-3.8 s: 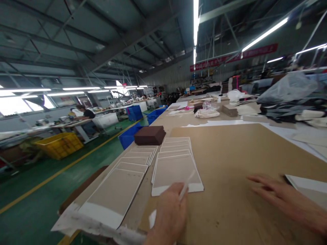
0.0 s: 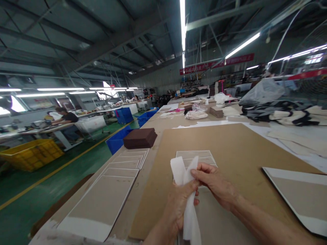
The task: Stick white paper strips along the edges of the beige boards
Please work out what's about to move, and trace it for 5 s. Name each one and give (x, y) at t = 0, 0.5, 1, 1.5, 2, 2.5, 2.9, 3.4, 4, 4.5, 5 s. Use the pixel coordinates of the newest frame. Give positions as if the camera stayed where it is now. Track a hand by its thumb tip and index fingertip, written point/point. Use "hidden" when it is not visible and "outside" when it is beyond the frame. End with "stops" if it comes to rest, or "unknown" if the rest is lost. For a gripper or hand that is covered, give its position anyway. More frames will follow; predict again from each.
bunch of white paper strips: (184, 194) (173, 206) (168, 237) (174, 228) (175, 229) (174, 227) (174, 226) (171, 223) (168, 220) stops
white paper strip: (192, 174) (239, 155) (240, 196) (206, 197) (201, 195) (201, 196) (201, 195) (203, 191) (202, 193) (201, 192) (200, 190)
beige board with brown back: (189, 179) (191, 186) stops
left hand: (198, 180)/(194, 179) (186, 198)/(181, 202) (177, 222)/(172, 232) (187, 221)/(187, 220) (185, 223)/(186, 219) (184, 225)/(186, 214) (182, 228)/(186, 215) (179, 224)/(186, 212) (177, 219)/(185, 209) (177, 218)/(185, 208) (177, 223)/(185, 208)
right hand: (193, 169)/(196, 176) (246, 142)/(245, 141) (219, 183)/(223, 189) (189, 192)/(194, 194) (187, 191)/(192, 194) (188, 192)/(193, 194) (188, 191)/(192, 193) (221, 190)/(224, 192) (224, 187)/(235, 198) (223, 186)/(233, 193) (206, 203)/(198, 191)

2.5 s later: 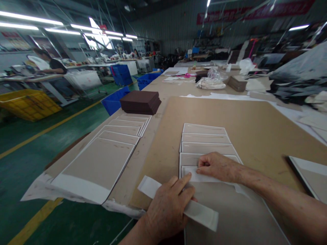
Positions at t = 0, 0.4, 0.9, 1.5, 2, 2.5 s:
bunch of white paper strips: (179, 204) (178, 202) (175, 199) (173, 196) stops
white paper strip: (215, 178) (215, 177) (216, 173) (214, 174) (212, 173) (213, 171)
left hand: (191, 204)/(193, 193) (188, 206)/(193, 193) (184, 201)/(193, 191) (182, 196)/(192, 187) (182, 196)/(192, 186) (181, 198)/(191, 186)
right hand: (198, 171)/(202, 173) (198, 170)/(202, 172) (242, 177)/(242, 178) (244, 173)/(252, 185) (240, 170)/(251, 180) (224, 190)/(211, 173)

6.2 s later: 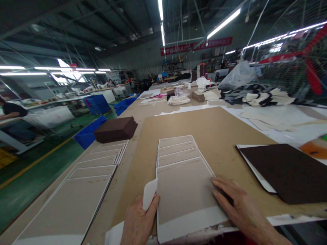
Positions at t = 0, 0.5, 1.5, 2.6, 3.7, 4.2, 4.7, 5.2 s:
bunch of white paper strips: (141, 208) (141, 216) (165, 201) (155, 216) (157, 212) (157, 211) (155, 211) (166, 203)
white paper strip: hidden hidden (176, 185) (201, 180) (181, 177) (181, 178) (185, 173) (183, 173)
beige board with brown back: (188, 195) (190, 198) (199, 204) stops
left hand: (156, 196)/(157, 198) (158, 204)/(158, 199) (182, 194)/(181, 191) (165, 204)/(169, 203) (162, 214)/(166, 183) (162, 213)/(165, 183) (159, 213)/(166, 183) (155, 210)/(165, 181)
right hand: (216, 193)/(212, 183) (223, 207)/(215, 190) (177, 188)/(183, 193) (180, 172)/(184, 175) (166, 174)/(169, 175) (167, 175)/(168, 176) (201, 171)/(201, 172) (204, 168)/(206, 170)

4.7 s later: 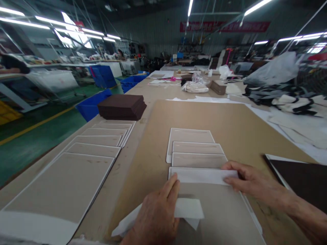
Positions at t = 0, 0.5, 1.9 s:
bunch of white paper strips: (163, 212) (177, 207) (177, 207)
left hand: (168, 217)/(177, 182) (163, 211)/(179, 181) (164, 206)/(180, 181)
right hand: (226, 179)/(224, 179) (229, 175)/(230, 178) (236, 173)/(233, 170)

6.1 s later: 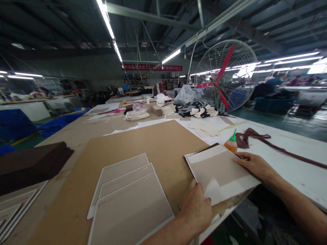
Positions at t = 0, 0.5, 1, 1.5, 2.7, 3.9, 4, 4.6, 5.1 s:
bunch of white paper strips: (209, 196) (195, 192) (197, 193) outside outside outside outside outside outside
white paper strip: (207, 154) (204, 153) (197, 157) stops
white paper strip: hidden hidden hidden hidden hidden (167, 200) (164, 201) (123, 227) (121, 226)
beige board with brown back: (222, 171) (216, 170) (215, 169) (191, 176) stops
beige board with brown back: (130, 214) (130, 214) (130, 214) (134, 226) outside stops
left hand: (209, 201)/(209, 190) (199, 187)/(200, 177) (203, 211)/(202, 208) outside outside outside outside outside outside
right hand: (234, 159)/(234, 156) (229, 160)/(229, 160) (221, 167)/(221, 160) (167, 223)/(165, 204) unknown

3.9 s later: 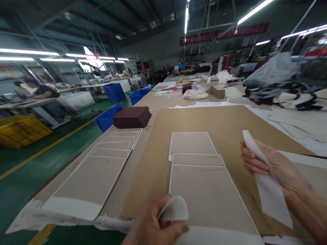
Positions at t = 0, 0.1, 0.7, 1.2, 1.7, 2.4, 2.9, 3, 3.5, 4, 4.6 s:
bunch of white paper strips: (173, 212) (166, 203) (161, 203) (162, 202) (163, 203) (166, 200) (174, 200) (174, 199) (175, 199) (168, 199) (174, 199)
white paper strip: (266, 180) (259, 179) (200, 177) (196, 175) (196, 175) (199, 172) (197, 170) (197, 170) (197, 170) (199, 173) (195, 170)
left hand: (182, 224)/(180, 221) (168, 207)/(176, 202) (172, 196)/(177, 195) (174, 191)/(178, 178) (174, 193)/(178, 177) (172, 189)/(179, 176) stops
right hand: (243, 145)/(242, 151) (231, 149)/(233, 157) (180, 168)/(182, 170) (179, 169)/(181, 167) (180, 170)/(181, 167) (223, 174)/(223, 177) (222, 168)/(222, 170) (221, 168)/(222, 168) (222, 169)/(222, 168) (222, 172)/(218, 167) (214, 195)/(213, 170)

